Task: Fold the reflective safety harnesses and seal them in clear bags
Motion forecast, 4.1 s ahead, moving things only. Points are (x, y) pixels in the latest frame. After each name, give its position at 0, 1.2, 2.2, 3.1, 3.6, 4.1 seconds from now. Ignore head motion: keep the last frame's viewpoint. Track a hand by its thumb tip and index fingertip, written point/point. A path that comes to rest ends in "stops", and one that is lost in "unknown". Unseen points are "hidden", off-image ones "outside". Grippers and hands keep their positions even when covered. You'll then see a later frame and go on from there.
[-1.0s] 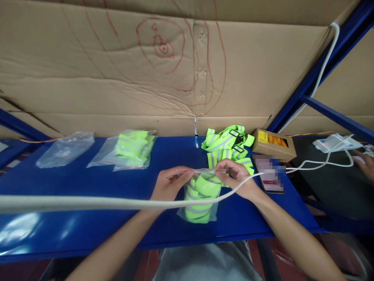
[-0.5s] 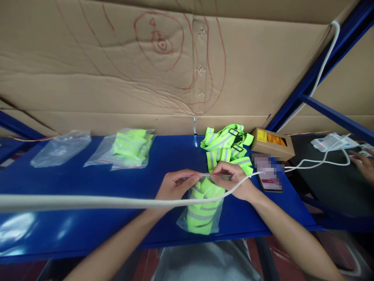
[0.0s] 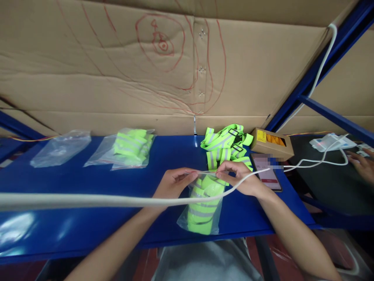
clear bag with folded neon harness: (202, 203) (200, 211) (204, 214) (180, 148) (169, 145) (167, 145)
left hand: (199, 175)/(201, 173) (205, 180)/(203, 182) (198, 180)/(201, 182) (166, 146)/(170, 139) (99, 167)/(96, 160) unknown
right hand: (217, 174)/(220, 177) (209, 181)/(209, 184) (212, 182)/(212, 182) (203, 150)/(194, 150) (182, 159)/(175, 160) (189, 182)/(184, 164)

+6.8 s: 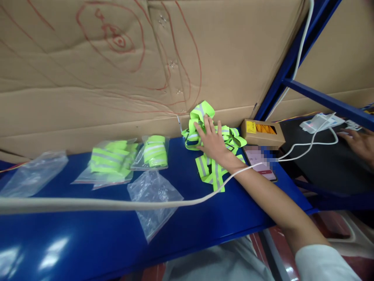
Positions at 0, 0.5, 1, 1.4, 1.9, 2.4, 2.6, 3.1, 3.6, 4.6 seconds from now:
neon reflective harness with black buckle: (203, 127) (209, 118) (183, 163) (191, 163) (201, 158) (182, 155) (174, 150) (142, 126) (166, 136) (193, 146)
second neon reflective harness: (220, 160) (220, 160) (220, 160) (220, 160) (237, 177) (229, 179) (230, 175) (233, 170) stops
right hand: (199, 145)/(196, 124) (211, 102)/(210, 107) (194, 182)/(186, 176) (199, 188)/(193, 175) (213, 152)/(210, 161) (226, 146)/(225, 145) (238, 136)/(234, 136) (242, 134)/(241, 121) (238, 120)/(230, 124) (234, 132)/(234, 124)

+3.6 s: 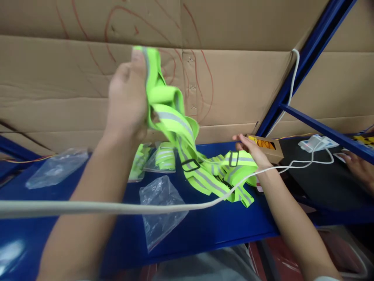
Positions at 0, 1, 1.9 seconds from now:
neon reflective harness with black buckle: (184, 140) (202, 152) (194, 170)
right hand: (241, 133)/(234, 136) (237, 143)/(237, 137) (197, 169)/(199, 161)

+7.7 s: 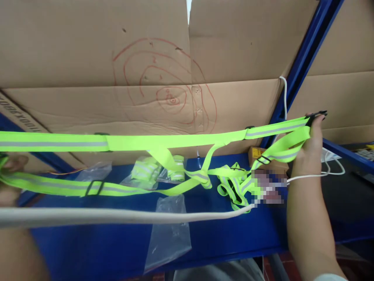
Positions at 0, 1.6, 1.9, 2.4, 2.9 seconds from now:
neon reflective harness with black buckle: hidden (181, 205) (190, 205) (196, 189) (190, 192)

